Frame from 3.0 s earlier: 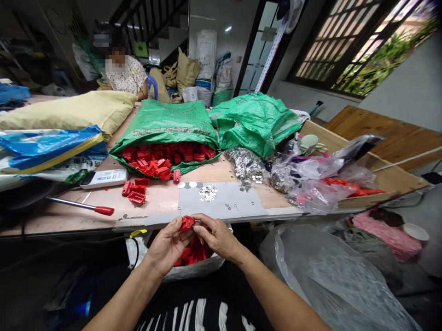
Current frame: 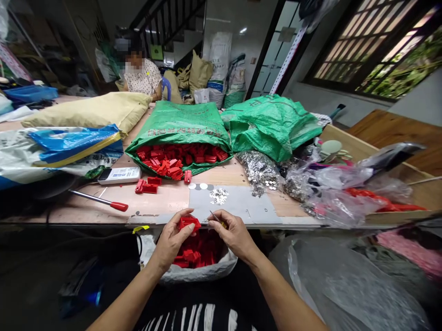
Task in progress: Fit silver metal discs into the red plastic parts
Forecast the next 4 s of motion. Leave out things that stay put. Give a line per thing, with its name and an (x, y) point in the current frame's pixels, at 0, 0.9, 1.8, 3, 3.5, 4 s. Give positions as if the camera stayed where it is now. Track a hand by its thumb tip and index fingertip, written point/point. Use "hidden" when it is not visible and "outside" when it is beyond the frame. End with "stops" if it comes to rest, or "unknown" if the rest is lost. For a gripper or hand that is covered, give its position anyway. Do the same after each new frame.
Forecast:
red plastic part: (189, 223) (194, 230) (197, 231) (193, 224) (198, 224) (196, 213)
small yellow-handled screwdriver: (218, 219) (208, 225) (222, 211) (211, 224) (219, 222) (214, 218)
small silver metal disc: hidden hidden (213, 212) (202, 228) (207, 224) hidden
left hand: (193, 223)/(193, 210) (199, 234)/(197, 219) (202, 237)/(199, 224) (195, 225)/(192, 209) (199, 227)/(197, 211) (199, 220)/(202, 206)
right hand: (211, 221)/(208, 221) (206, 228)/(200, 228) (213, 215)/(212, 212) (204, 230)/(201, 230) (211, 226)/(208, 223) (212, 220)/(207, 218)

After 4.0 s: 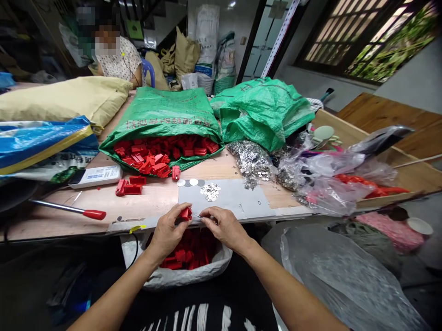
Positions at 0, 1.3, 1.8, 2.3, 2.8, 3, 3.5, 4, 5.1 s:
red plastic part: (186, 213) (185, 215) (187, 214) (189, 221) (190, 228) (195, 227) (199, 226) stops
small yellow-handled screwdriver: (205, 217) (200, 218) hidden hidden hidden hidden (215, 225) (213, 226) (211, 226)
right hand: (203, 219)/(198, 217) (199, 221)/(196, 222) (196, 218)/(192, 216) (198, 230)/(194, 225) (200, 236)/(195, 225) (206, 228)/(199, 225) (209, 231)/(201, 219) (213, 225)/(204, 226) (202, 233)/(201, 224)

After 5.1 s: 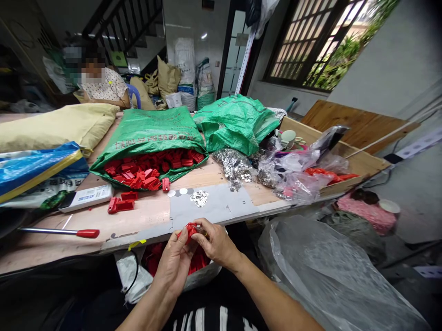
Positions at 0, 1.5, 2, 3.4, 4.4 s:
red plastic part: (125, 205) (125, 205) (125, 205) (162, 207) (168, 212)
red plastic part: (129, 196) (129, 196) (129, 196) (167, 201) (164, 202)
red plastic part: (113, 205) (113, 205) (113, 205) (152, 197) (150, 201)
small yellow-handled screwdriver: (200, 228) hidden hidden hidden (246, 201)
left hand: (188, 228)/(186, 232) (94, 223)/(87, 212) (108, 213)/(108, 202) (165, 209)/(164, 200) (165, 211)/(164, 209)
right hand: (192, 235)/(191, 228) (232, 188)/(236, 183) (233, 187)/(235, 186) (243, 189)/(239, 187) (242, 203)/(240, 204)

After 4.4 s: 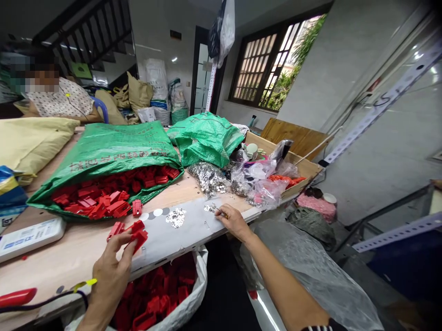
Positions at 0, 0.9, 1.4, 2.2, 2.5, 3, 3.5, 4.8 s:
red plastic part: (138, 240) (162, 273) (167, 264) (171, 273) (173, 275) (170, 273) (171, 274) (168, 264)
small yellow-handled screwdriver: (221, 213) (218, 218) (216, 221) (180, 253) (181, 258) (181, 257) hidden (187, 245)
small silver metal disc: hidden hidden (206, 222) (173, 258) hidden hidden hidden hidden
left hand: (134, 239)/(132, 237) (171, 271)/(162, 250) (174, 268)/(169, 247) (167, 267)/(173, 260) (170, 271)/(176, 261) (168, 271)/(173, 261) (167, 270)/(173, 260) (168, 271)/(167, 254)
right hand: (218, 215)/(216, 216) (220, 217)/(219, 216) (208, 221)/(209, 223) (178, 258)/(174, 262) (181, 260)/(175, 265) (181, 261)/(174, 265) (181, 259)/(173, 263) (176, 253)/(182, 250)

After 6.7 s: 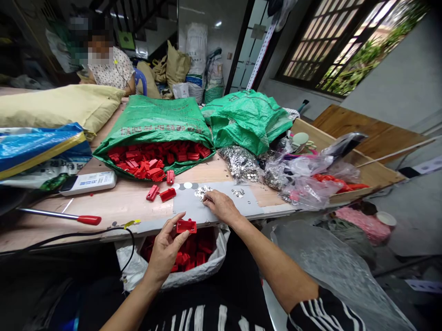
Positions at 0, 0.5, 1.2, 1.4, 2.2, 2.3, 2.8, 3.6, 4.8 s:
red plastic part: (186, 226) (185, 223) (187, 222) (188, 222) (182, 217) (182, 216) (182, 216) (183, 216) (189, 229)
small yellow-handled screwdriver: (214, 213) (211, 211) (212, 218) (212, 220) (200, 216) (199, 218) (197, 221) (192, 220) hidden
small silver metal disc: hidden (199, 216) (201, 225) (197, 225) hidden hidden hidden hidden hidden
left hand: (187, 230)/(183, 213) (188, 228)/(186, 216) (189, 226)/(185, 207) (189, 224)/(186, 206) (186, 222)/(188, 208) stops
right hand: (206, 203)/(204, 202) (199, 215)/(201, 210) (200, 216)/(203, 218) (198, 223)/(202, 222) (200, 223)/(194, 216) (198, 222)/(193, 218) (199, 222)/(193, 221) (195, 221)/(191, 221) (200, 224)/(191, 223)

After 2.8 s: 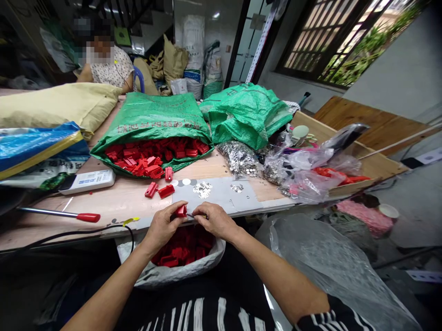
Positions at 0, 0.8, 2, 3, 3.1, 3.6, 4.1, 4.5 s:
red plastic part: (181, 211) (181, 212) (187, 224) hidden hidden hidden hidden hidden
red plastic part: (166, 191) (166, 191) (166, 191) (166, 191) (166, 191) (166, 191) (170, 194) (180, 205)
small yellow-handled screwdriver: (195, 216) (190, 215) hidden (210, 209) (221, 202) (233, 195) (243, 189) (237, 189)
left hand: (185, 217)/(187, 203) (183, 216)/(187, 204) (182, 217)/(185, 215) (189, 227)/(187, 222) (187, 225)/(187, 220) (166, 196)/(165, 184) (167, 197)/(168, 195) (183, 204)/(182, 196)
right hand: (198, 218)/(191, 217) (194, 216)/(190, 216) (198, 219)/(189, 218) (210, 208)/(204, 210) (219, 204)/(215, 204) (240, 191)/(238, 190) (241, 189)/(240, 187) (231, 190)/(231, 191)

